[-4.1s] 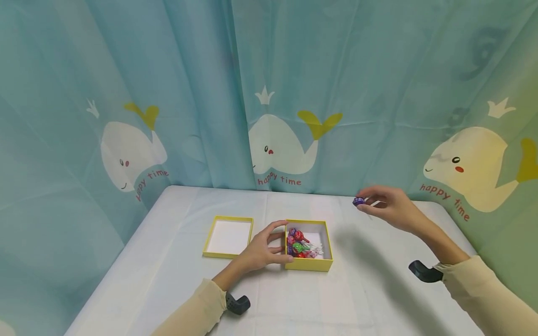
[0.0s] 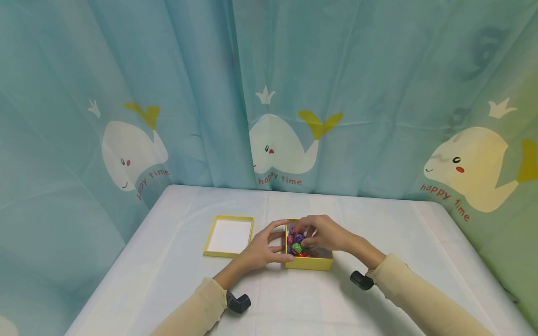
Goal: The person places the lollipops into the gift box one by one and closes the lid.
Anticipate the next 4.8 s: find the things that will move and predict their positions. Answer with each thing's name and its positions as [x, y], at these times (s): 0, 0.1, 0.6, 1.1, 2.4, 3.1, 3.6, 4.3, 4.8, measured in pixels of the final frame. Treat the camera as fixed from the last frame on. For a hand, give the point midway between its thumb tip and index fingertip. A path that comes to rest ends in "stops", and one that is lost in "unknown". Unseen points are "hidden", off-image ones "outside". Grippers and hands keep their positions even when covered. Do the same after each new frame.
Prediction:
left hand: [291, 239] [291, 239] [291, 239] [291, 239] [262, 224] [213, 211] [207, 210] [214, 222] [216, 229]
right hand: [298, 240] [299, 239] [305, 230] [308, 229] [282, 228] [257, 220] [244, 220] [244, 224] [246, 229]

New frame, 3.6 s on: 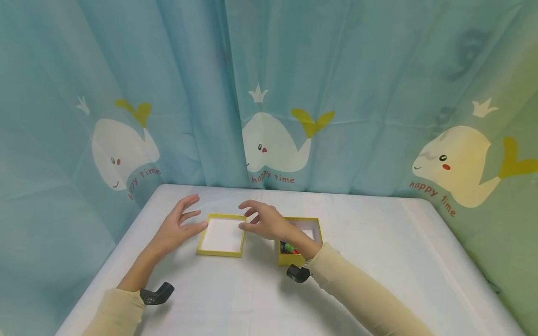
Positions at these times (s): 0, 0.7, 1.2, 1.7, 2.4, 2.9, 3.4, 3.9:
yellow gift box lid: [223, 235] [223, 235] [222, 235] [222, 235] [227, 214] [232, 209] stops
left hand: [201, 209] [207, 221] [209, 228] [209, 226] [210, 206] [213, 206] [212, 204] [209, 202]
right hand: [238, 218] [238, 222] [239, 227] [239, 226] [246, 205] [249, 202] [252, 199] [249, 202]

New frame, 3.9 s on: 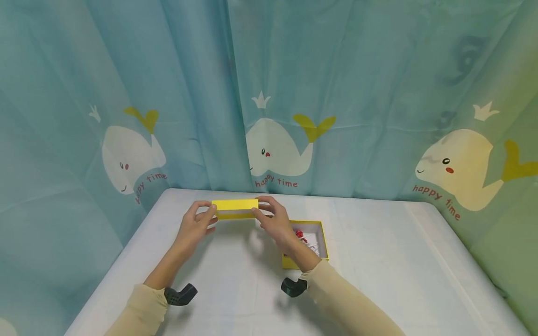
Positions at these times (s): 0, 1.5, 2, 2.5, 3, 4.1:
yellow gift box lid: [235, 208] [268, 217] [299, 228] [306, 235] [305, 237] [304, 241]
left hand: [213, 205] [247, 222] [278, 232] [286, 241] [285, 243] [285, 246]
right hand: [252, 204] [289, 221] [319, 232] [327, 242] [325, 243] [323, 248]

